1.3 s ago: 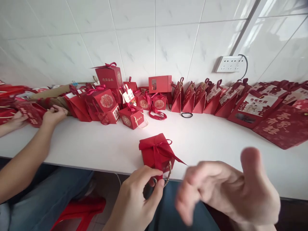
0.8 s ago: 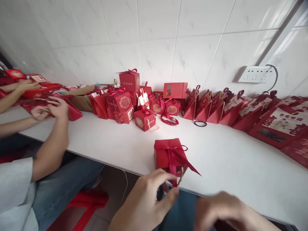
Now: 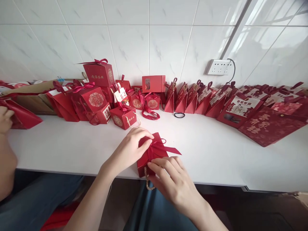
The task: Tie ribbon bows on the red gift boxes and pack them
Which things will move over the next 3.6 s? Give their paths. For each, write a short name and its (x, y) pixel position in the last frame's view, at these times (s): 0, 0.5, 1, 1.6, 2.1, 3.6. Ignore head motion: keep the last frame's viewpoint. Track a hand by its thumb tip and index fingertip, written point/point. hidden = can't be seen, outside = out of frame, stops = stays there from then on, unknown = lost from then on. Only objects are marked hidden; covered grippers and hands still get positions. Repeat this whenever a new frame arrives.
left hand: (150, 138)/(153, 139) (154, 141)/(151, 140) (152, 141)/(149, 145) (152, 142)/(147, 147) (149, 138)/(146, 142) (136, 144)/(132, 158)
right hand: (154, 172)/(149, 164) (154, 170)/(147, 169) (172, 140)/(177, 154) (166, 157)/(174, 172) (178, 141)/(178, 154) (161, 133)/(164, 144)

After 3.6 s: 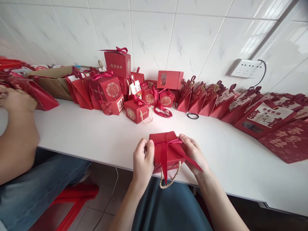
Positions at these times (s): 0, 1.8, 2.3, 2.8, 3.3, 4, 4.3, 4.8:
red gift box with ribbon bow and gold rope handles: (166, 151) (170, 153) (170, 152) (172, 153) (168, 150) (168, 150) (168, 149) (183, 142)
left hand: (151, 140)/(146, 153) (168, 146)/(161, 140) (173, 146)/(165, 139) (177, 146)/(172, 142) (154, 130)/(146, 140) (156, 135)/(149, 147) (160, 137)/(151, 141) (163, 171)/(158, 175)

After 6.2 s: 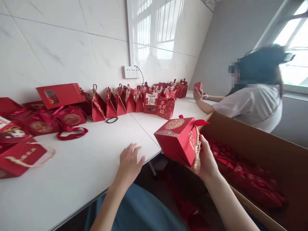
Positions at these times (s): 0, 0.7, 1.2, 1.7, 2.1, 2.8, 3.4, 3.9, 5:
red gift box with ribbon bow and gold rope handles: (178, 140) (164, 162) (176, 160) (185, 157) (185, 154) (184, 156) (182, 156) (184, 156) (245, 147)
left hand: (142, 155)/(141, 149) (154, 164)/(156, 167) (167, 177)/(167, 158) (176, 200)/(186, 195) (189, 178)/(193, 181) (179, 178)/(191, 178) (179, 181)/(193, 181) (153, 160)/(161, 157) (157, 156)/(156, 147)
right hand: (198, 135)/(179, 132) (169, 186)/(184, 141) (177, 185)/(198, 144) (185, 179)/(211, 141) (185, 181)/(210, 143) (182, 181)/(208, 144) (181, 182)/(206, 144) (188, 173)/(207, 136) (243, 158)/(262, 136)

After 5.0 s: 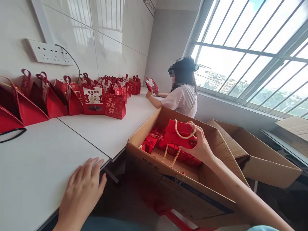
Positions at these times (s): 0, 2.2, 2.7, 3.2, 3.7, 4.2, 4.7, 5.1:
red gift box with ribbon bow and gold rope handles: (180, 135) (158, 147) hidden hidden hidden hidden hidden hidden
left hand: (102, 173)/(101, 161) (103, 172)/(102, 162) (107, 175)/(107, 164) unknown
right hand: (179, 145)/(188, 124) (159, 155)/(164, 146) unknown

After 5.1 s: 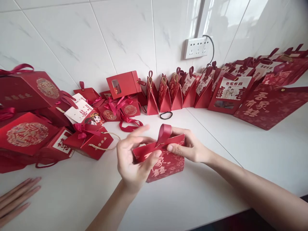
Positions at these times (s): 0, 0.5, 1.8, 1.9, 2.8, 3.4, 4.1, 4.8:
left hand: (158, 147)/(146, 139) (153, 147)/(168, 142) (157, 147)/(164, 138) (157, 147)/(164, 138) (156, 145)/(163, 135) (155, 146)/(162, 137) (155, 145)/(160, 130) (159, 146)/(145, 125)
right hand: (166, 148)/(163, 145) (165, 148)/(169, 143) (169, 146)/(169, 141) (168, 146)/(166, 142) (168, 144)/(170, 149) (167, 146)/(170, 149) (166, 144)/(164, 147) (167, 146)/(164, 150)

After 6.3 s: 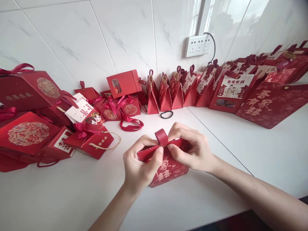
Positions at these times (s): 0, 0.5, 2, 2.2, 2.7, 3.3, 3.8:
red floral triangular gift bag with loop handle: (165, 164) (164, 164) (154, 126) (160, 126) (161, 128) (155, 125) (153, 119)
left hand: (159, 146)/(162, 150) (159, 145)/(162, 150) (167, 146)/(142, 122) (166, 147)/(144, 122) (165, 147)/(143, 122) (161, 146)/(142, 122) (144, 136)/(141, 126)
right hand: (170, 144)/(167, 148) (170, 144)/(169, 149) (164, 133)/(157, 128) (165, 137)/(164, 133) (165, 140)/(164, 133) (164, 136)/(160, 131) (165, 134)/(163, 131)

